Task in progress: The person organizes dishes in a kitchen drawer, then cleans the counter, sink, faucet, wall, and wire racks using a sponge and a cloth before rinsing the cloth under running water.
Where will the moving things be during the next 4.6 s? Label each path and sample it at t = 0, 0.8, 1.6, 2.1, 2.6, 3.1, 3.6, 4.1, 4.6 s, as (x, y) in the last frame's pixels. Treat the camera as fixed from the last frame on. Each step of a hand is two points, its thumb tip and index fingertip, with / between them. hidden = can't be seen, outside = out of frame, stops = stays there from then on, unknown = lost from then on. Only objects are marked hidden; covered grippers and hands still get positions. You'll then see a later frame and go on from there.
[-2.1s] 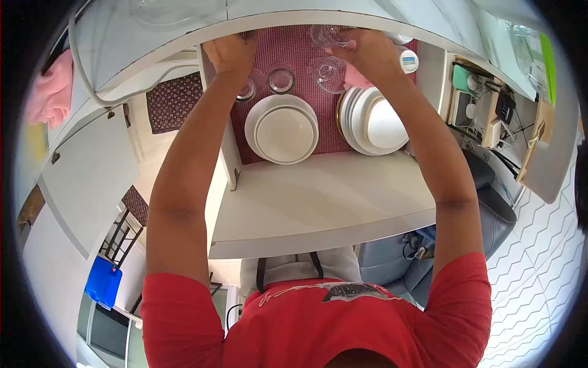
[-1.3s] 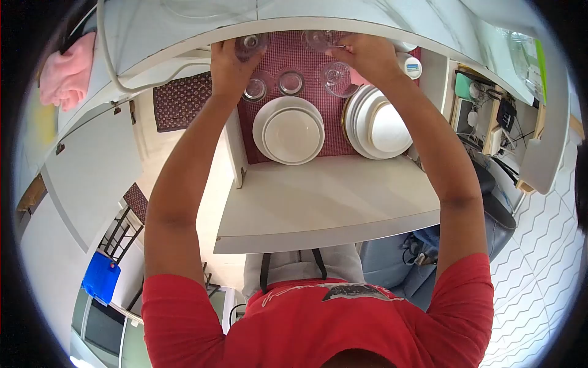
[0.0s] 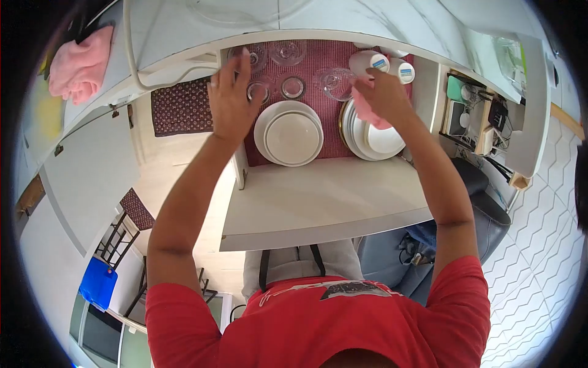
clear stemmed glass: (336, 83) (328, 54) (328, 54) (328, 54) (328, 54) (328, 54) (328, 54) (328, 54) hidden
small clear tumbler: (259, 91) (260, 92) (280, 86) (272, 87) stops
small clear tumbler: (292, 87) (292, 87) (313, 83) (313, 84) (313, 84) (313, 84) (313, 84) (313, 84) hidden
thin pink cleaning cloth: (368, 107) (341, 88) (318, 107) (405, 149) (442, 170) (458, 163) (413, 165) (402, 257) (310, 208)
left hand: (259, 83)/(249, 52) (267, 103)/(266, 76) (287, 100)/(283, 73) (265, 149)/(248, 130) (209, 193)/(201, 178) (287, 203)/(272, 166) (414, 176)/(427, 168) (470, 290)/(508, 263) (139, 228)/(134, 189)
right hand: (360, 83)/(370, 78) (328, 81)/(339, 75) (310, 98)/(323, 75) (407, 132)/(410, 130) (453, 156)/(446, 153) (486, 133)/(468, 146) (422, 158)/(415, 138) (447, 210)/(425, 194) (351, 180)/(333, 119)

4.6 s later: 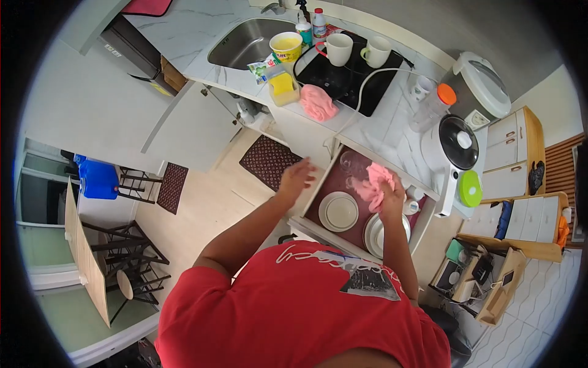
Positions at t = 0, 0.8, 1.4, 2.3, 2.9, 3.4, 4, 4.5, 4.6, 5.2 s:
thin pink cleaning cloth: (374, 185) (271, 140) (298, 81) (204, 60) (265, 15) (280, 29) (311, 21) (265, 24) (251, 33) (265, 43)
clear plastic tub with yellow sponge: (283, 87) (235, 84) (203, 58) (176, 73) (202, 45) (203, 42) (208, 45) (202, 53) (198, 60) (198, 65)
left hand: (309, 166)/(309, 158) (224, 85)/(232, 81) (195, 64)/(199, 63) (167, 78)/(171, 76) (193, 48)/(198, 45) (193, 45)/(199, 43) (198, 47)/(204, 45) (192, 56)/(198, 52) (189, 62)/(194, 58) (189, 67)/(192, 63)
right hand: (386, 176)/(386, 169) (272, 118)/(268, 128) (295, 84)/(302, 69) (199, 56)/(202, 50) (261, 14)/(270, 8) (279, 17)/(281, 16) (318, 11)/(317, 13) (259, 20)/(260, 17) (248, 23)/(249, 19) (270, 38)/(268, 30)

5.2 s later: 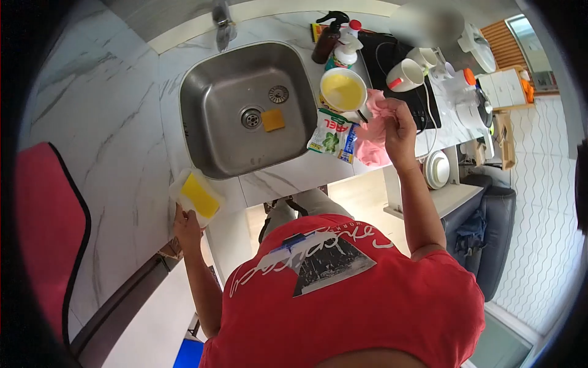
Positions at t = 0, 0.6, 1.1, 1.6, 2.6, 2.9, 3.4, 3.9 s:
thin pink cleaning cloth: (375, 124) (247, 149) stops
yellow and green scrub sponge: (273, 120) (267, 123) (255, 122) (196, 74) (177, 52) (169, 55) (164, 75) (203, 40)
left hand: (191, 212)/(181, 201) (193, 212)/(178, 201) (198, 213)/(182, 203) (191, 216)/(164, 207) (202, 235)/(184, 227) (199, 228)/(185, 222) (202, 225)/(188, 220) (206, 220)/(191, 214)
right hand: (389, 117)/(383, 106) (268, 125)/(260, 114) (255, 121)/(254, 116) (193, 79)/(197, 72) (179, 55)/(177, 49) (170, 64)/(166, 58) (166, 82)/(164, 76) (198, 48)/(197, 41)

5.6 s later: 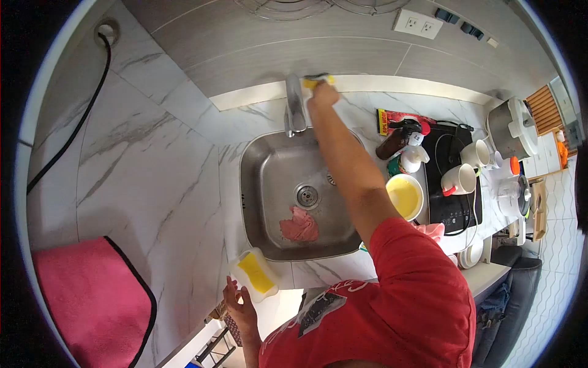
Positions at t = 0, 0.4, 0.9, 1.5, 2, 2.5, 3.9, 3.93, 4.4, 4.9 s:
yellow and green scrub sponge: (318, 82) (313, 83) (312, 82) (317, 95) (323, 93) (286, 134) (261, 91) (260, 100) (243, 89) (221, 97)
left hand: (243, 290)/(229, 277) (241, 286)/(227, 274) (242, 287)/(225, 276) (239, 289)/(225, 278) (244, 288)/(228, 276) (241, 290)/(226, 279) (242, 302)/(227, 291) (241, 301)/(227, 291) (239, 306)/(225, 296) (241, 307)/(226, 297)
right hand: (323, 79)/(325, 78) (318, 92)/(322, 88) (324, 82)/(322, 82) (316, 104)/(315, 98) (317, 103)/(315, 97) (289, 145)/(286, 132) (258, 103)/(261, 98) (256, 101)/(260, 97) (247, 86)/(243, 88) (221, 103)/(226, 100)

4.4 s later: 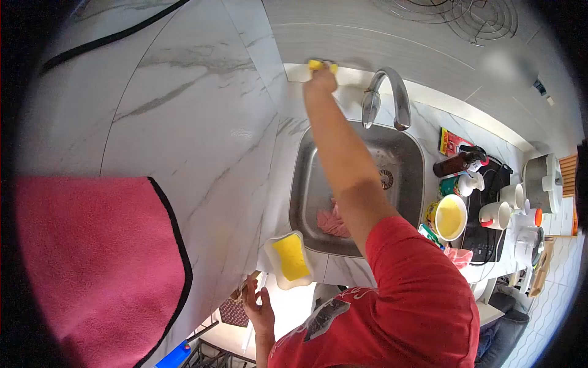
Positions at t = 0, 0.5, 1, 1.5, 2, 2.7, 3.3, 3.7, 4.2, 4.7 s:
yellow and green scrub sponge: (322, 66) (297, 67) (299, 68) (349, 73) (337, 164) (399, 204) (532, 66) outside outside outside
round wire racks: (455, 15) (455, 15) (455, 15) (455, 15) (455, 15) outside (490, 145) (400, 224) (385, 234) (386, 235)
left hand: (262, 290)/(249, 277) (264, 291)/(249, 278) (264, 297)/(249, 283) (260, 298)/(248, 285) (460, 41)/(459, 6) unknown
right hand: (327, 65)/(321, 65) (296, 72)/(300, 72) (301, 74)/(305, 76) (349, 71)/(351, 72) (352, 158)/(345, 156) (409, 204)/(405, 197) (531, 74)/(535, 71) outside outside outside

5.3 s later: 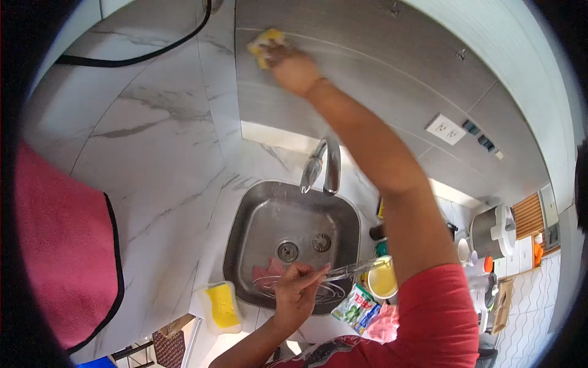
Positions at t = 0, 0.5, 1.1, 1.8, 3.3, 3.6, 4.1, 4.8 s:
yellow and green scrub sponge: (268, 48) (276, 84) (331, 123) (410, 164) (364, 178) (336, 171) (332, 186) (341, 188)
round wire racks: (320, 279) (321, 281) (326, 264) (292, 253) (299, 255) stops
left hand: (320, 278)/(327, 266) (316, 280)/(323, 266) (316, 253)/(321, 238) (310, 234)/(309, 233) (297, 196)/(294, 188) (301, 187)/(299, 183) (308, 188)/(309, 190) (310, 186)/(308, 181)
right hand: (286, 67)/(280, 58) (291, 99)/(292, 95) (340, 139)/(334, 133) (406, 175)/(400, 167) (371, 184)/(367, 182) (346, 177)/(345, 175) (335, 193)/(336, 191) (294, 215)/(294, 215)

